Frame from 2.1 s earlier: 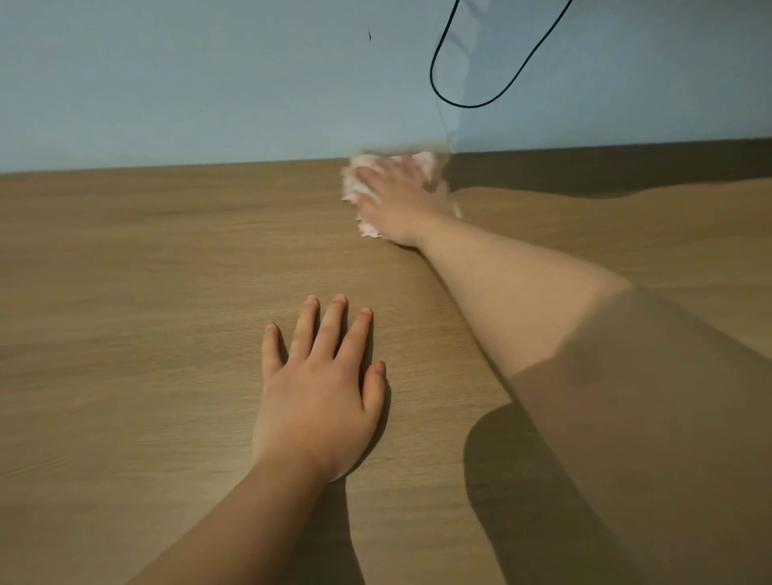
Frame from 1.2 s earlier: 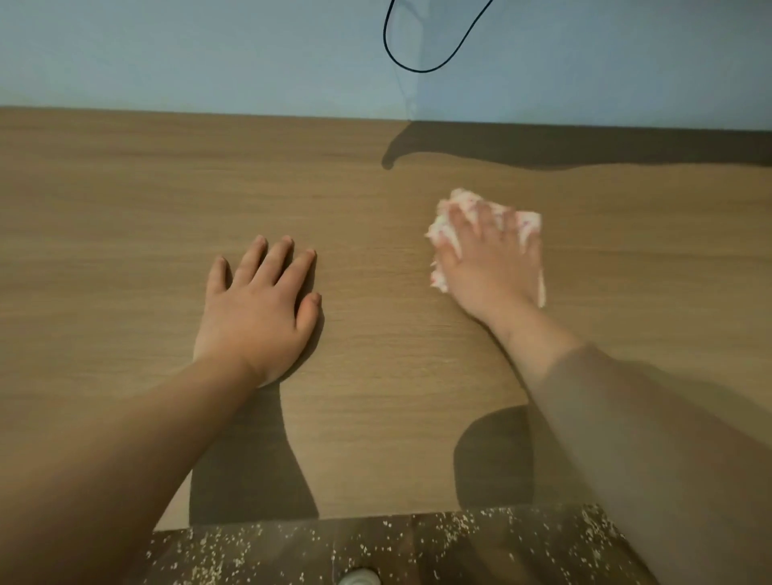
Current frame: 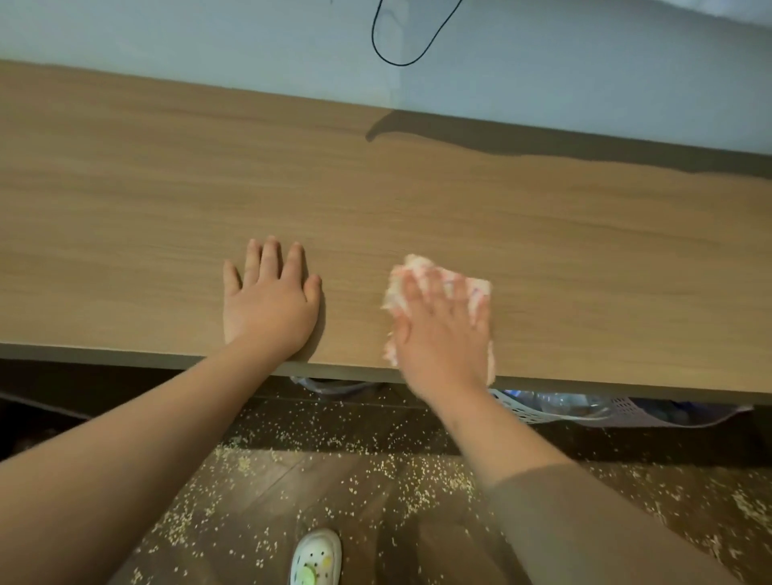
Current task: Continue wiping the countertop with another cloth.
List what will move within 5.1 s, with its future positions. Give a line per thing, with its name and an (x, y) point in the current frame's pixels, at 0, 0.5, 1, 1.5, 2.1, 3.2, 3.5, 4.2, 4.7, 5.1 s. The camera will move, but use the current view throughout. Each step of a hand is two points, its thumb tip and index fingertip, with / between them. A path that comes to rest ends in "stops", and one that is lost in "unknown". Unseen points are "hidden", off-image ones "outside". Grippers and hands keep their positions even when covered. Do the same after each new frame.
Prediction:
white cloth with pink spots: (440, 316) (534, 327) (502, 290) (538, 188) (555, 202) (542, 158) (539, 147) (490, 253) (522, 274) (559, 269)
left hand: (314, 272)/(296, 238) (430, 252)/(408, 223) (427, 250)/(411, 221) (434, 250)/(410, 223) (424, 248)/(410, 221) stops
right hand: (402, 300)/(413, 260) (494, 317)/(495, 274) (464, 283)/(463, 244) (509, 171)/(517, 156) (523, 194)/(529, 173) unknown

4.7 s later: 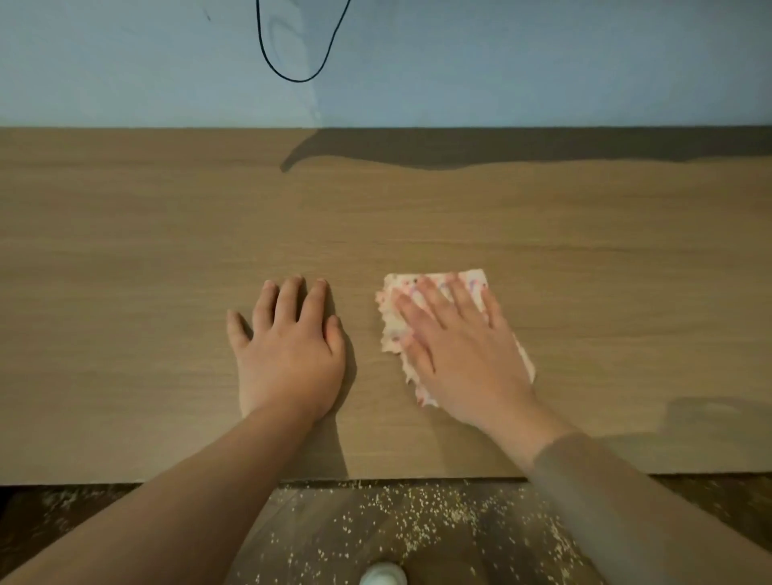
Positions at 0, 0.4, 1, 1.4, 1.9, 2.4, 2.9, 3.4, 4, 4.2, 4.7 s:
white cloth with pink spots: (446, 332) (502, 315) (512, 419) (690, 404) (640, 319) (671, 218) (680, 202) (629, 200) (573, 145) (618, 150) (585, 183)
left hand: (330, 310)/(317, 270) (329, 312)/(317, 272) (373, 342)/(371, 300) (522, 332)/(496, 288) (524, 303)/(490, 264) (521, 300)/(490, 261) (510, 300)/(487, 261) (505, 298)/(466, 262) stops
right hand: (407, 325)/(398, 273) (459, 299)/(466, 256) (464, 421)/(444, 354) (640, 383)/(639, 324) (604, 299)/(601, 257) (639, 208)/(640, 183) (648, 195)/(639, 171) (599, 198)/(587, 168) (552, 148)/(550, 141) (578, 161)/(591, 140) (561, 185)/(545, 161)

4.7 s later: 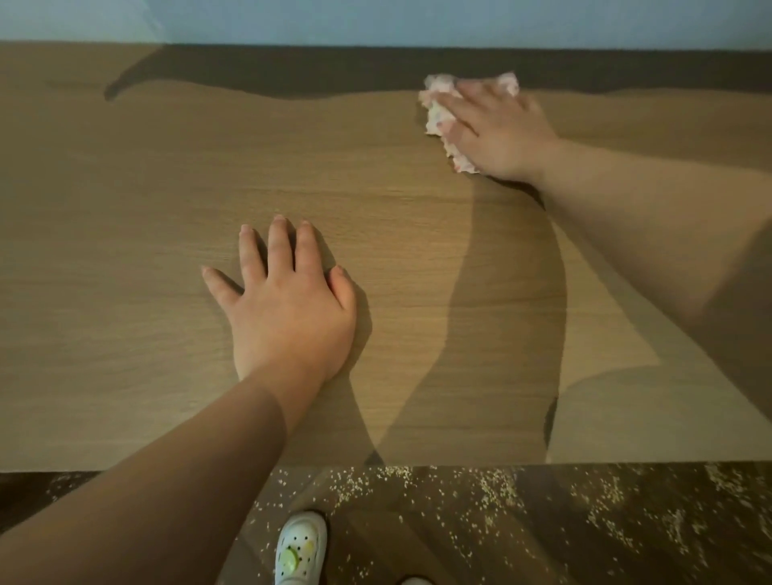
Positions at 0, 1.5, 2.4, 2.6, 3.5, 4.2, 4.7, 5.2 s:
white cloth with pink spots: (475, 119) (463, 394) (664, 400) (729, 374) (608, 315) (739, 321) (725, 288) (716, 207)
left hand: (334, 263)/(301, 215) (346, 265)/(329, 228) (538, 308)/(516, 249) (552, 312)/(516, 244) (529, 308)/(508, 249) (517, 299)/(504, 248) (545, 298)/(500, 239) (558, 302)/(501, 237)
right hand: (443, 120)/(432, 90) (412, 397)/(397, 326) (613, 376)/(613, 309) (685, 362)/(670, 292) (559, 307)/(549, 246) (699, 314)/(688, 255) (678, 282)/(671, 227) (675, 195)/(667, 155)

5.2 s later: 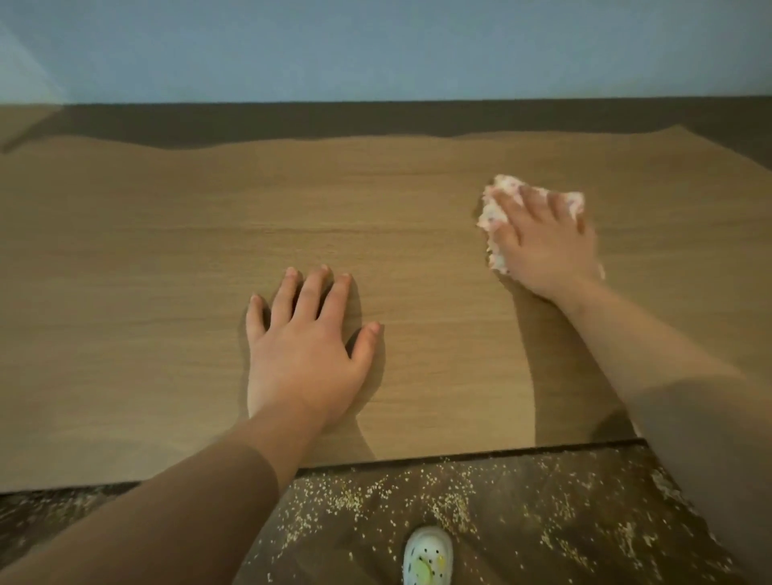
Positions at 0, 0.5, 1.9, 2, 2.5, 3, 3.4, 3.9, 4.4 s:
white cloth with pink spots: (537, 227) (417, 221) (378, 135) (451, 137) (531, 298) (601, 342) (535, 334) (594, 354) (639, 330)
left hand: (374, 313)/(344, 260) (373, 318)/(342, 275) (370, 318)/(338, 283) (369, 321)/(339, 284) (364, 310)/(341, 267) (366, 311)/(339, 269) (369, 313)/(340, 271) (371, 320)/(351, 291) (464, 311)/(438, 271)
right hand: (501, 218)/(498, 186) (389, 219)/(372, 186) (348, 136)/(350, 111) (421, 138)/(427, 113) (493, 297)/(484, 250) (552, 331)/(555, 283) (492, 339)/(479, 286) (553, 359)/(540, 303) (600, 337)/(588, 283)

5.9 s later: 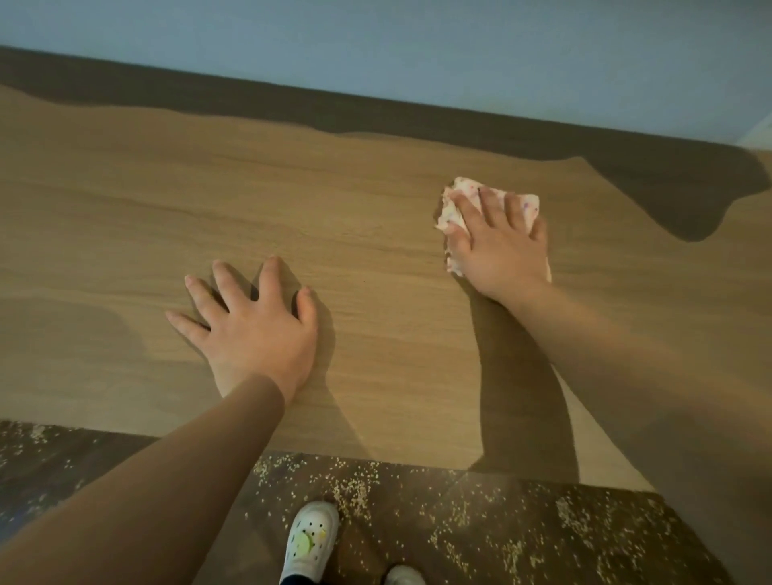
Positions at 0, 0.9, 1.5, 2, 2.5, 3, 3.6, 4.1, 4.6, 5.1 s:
white cloth with pink spots: (495, 229) (396, 232) (418, 156) (408, 144) (404, 123) (394, 245) (421, 277) (495, 373) (522, 338) (520, 182)
left hand: (302, 289)/(272, 259) (302, 284)/(272, 252) (301, 283)/(271, 251) (301, 284)/(267, 247) (302, 288)/(269, 251) (302, 286)/(267, 250) (303, 285)/(270, 253) (350, 315)/(341, 300) (435, 273)/(416, 239) (455, 235)/(435, 201)
right hand: (454, 222)/(457, 190) (368, 237)/(350, 201) (384, 154)/(387, 125) (374, 137)/(384, 110) (371, 115)/(381, 93) (352, 248)/(351, 203) (373, 273)/(379, 226) (442, 367)/(447, 311) (472, 332)/(475, 282) (486, 174)/(490, 145)

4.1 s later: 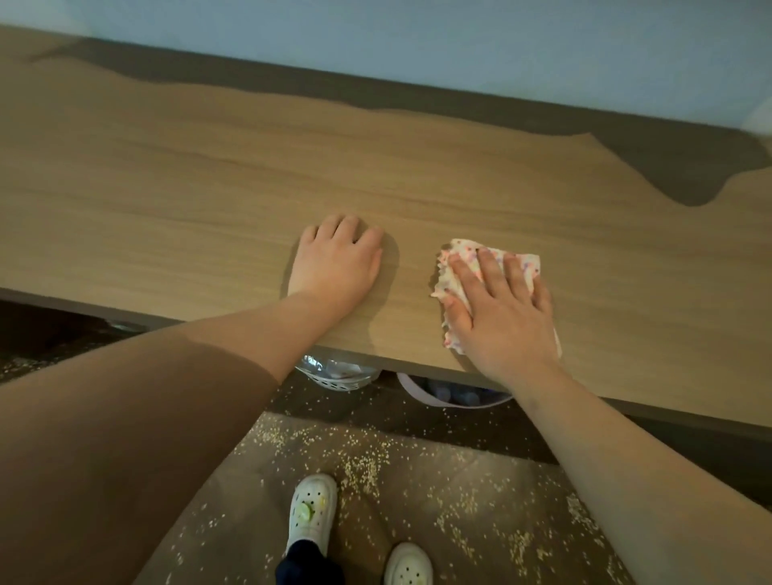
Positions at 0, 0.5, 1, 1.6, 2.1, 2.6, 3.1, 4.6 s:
white cloth with pink spots: (497, 298) (524, 274) (531, 154) (546, 139) (520, 257) (531, 279) (520, 185) (644, 218)
left hand: (374, 248)/(367, 242) (449, 219)/(434, 195) (468, 191)/(453, 165) (468, 190)/(452, 161) (465, 191)/(450, 161) (466, 191)/(449, 162) (465, 192)/(449, 162) (535, 214)/(509, 176)
right hand: (451, 289)/(458, 247) (479, 266)/(484, 227) (499, 145)/(504, 122) (516, 133)/(517, 112) (483, 267)/(471, 234) (488, 287)/(482, 248) (485, 180)/(488, 152) (604, 214)/(606, 184)

